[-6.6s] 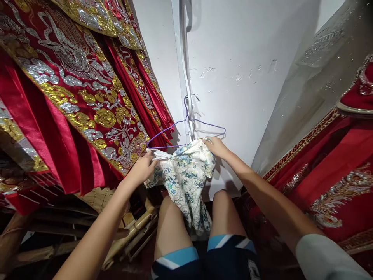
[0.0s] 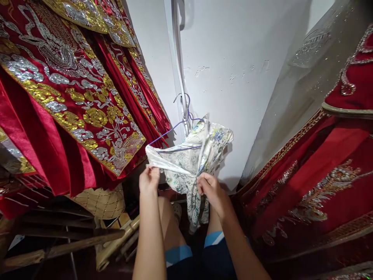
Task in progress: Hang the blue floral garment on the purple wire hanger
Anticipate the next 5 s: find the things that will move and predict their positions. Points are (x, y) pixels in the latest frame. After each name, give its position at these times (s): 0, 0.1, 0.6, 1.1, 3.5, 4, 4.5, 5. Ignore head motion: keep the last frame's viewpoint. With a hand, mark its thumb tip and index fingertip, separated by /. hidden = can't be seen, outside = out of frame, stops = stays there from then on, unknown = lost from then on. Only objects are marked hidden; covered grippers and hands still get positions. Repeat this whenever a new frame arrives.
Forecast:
blue floral garment: (192, 165) (196, 167) (197, 202) (192, 183) hidden hidden (184, 170) (184, 171)
left hand: (148, 158)/(148, 160) (158, 165)/(159, 169) (201, 170)/(205, 170) (174, 185)/(168, 194) unknown
right hand: (199, 179)/(200, 186) (205, 185)/(207, 192) (194, 190)/(192, 186) (203, 141)/(198, 139) (197, 213)/(192, 164) (208, 191)/(197, 189) (204, 185)/(205, 188) (197, 189)/(200, 203)

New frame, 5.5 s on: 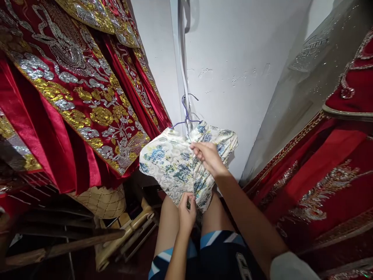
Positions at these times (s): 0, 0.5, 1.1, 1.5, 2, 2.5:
blue floral garment: (186, 163) (188, 167) (194, 163) (207, 181) (205, 194) (187, 181)
left hand: (193, 197)/(195, 200) (185, 141)/(187, 138) (154, 164)/(154, 164) (198, 176)/(200, 177) (194, 194)/(185, 202) (152, 164)/(154, 169)
right hand: (190, 143)/(191, 149) (189, 141)/(190, 146) (197, 174)/(198, 178) (210, 182)/(203, 189) (216, 160)/(210, 160) (207, 143)/(214, 149)

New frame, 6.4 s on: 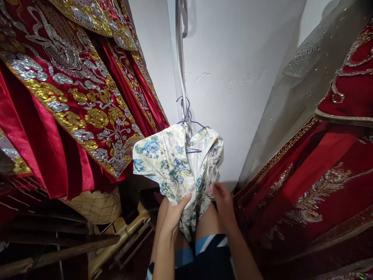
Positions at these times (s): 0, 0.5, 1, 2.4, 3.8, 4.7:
blue floral garment: (181, 170) (181, 167) (184, 163) (197, 180) (194, 186) (193, 184)
left hand: (190, 194)/(183, 182) (183, 193)/(171, 186) (196, 195)/(200, 198) (161, 179)/(163, 179) (160, 177)/(158, 183) (161, 178)/(162, 176)
right hand: (218, 179)/(221, 180) (198, 187)/(202, 204) (196, 157)/(196, 166) unknown

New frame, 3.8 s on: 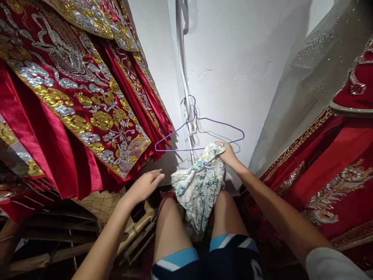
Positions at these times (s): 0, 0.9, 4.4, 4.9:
blue floral garment: (199, 185) (199, 183) (184, 169) (190, 166)
left hand: (166, 177)/(163, 182) (167, 177)/(167, 175) (180, 193)/(173, 188) (201, 194)/(205, 198)
right hand: (214, 151)/(217, 153) (225, 150)/(227, 153) unknown

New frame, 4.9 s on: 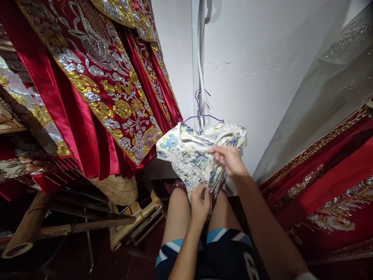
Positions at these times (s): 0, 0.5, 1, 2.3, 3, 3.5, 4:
blue floral garment: (199, 159) (203, 160) (201, 158) (210, 163) (217, 195) (195, 176) (192, 170)
left hand: (208, 187)/(212, 192) (195, 150)/(195, 142) (192, 126)/(194, 128) (189, 163)/(190, 164) (213, 180)/(213, 184) (169, 169)/(170, 173) (167, 150)/(166, 153)
right hand: (210, 148)/(208, 153) (207, 133)/(205, 139) (207, 150)/(207, 156) (216, 178)/(219, 188) (216, 175)/(219, 177) (214, 145)/(211, 146) (220, 150)/(221, 150)

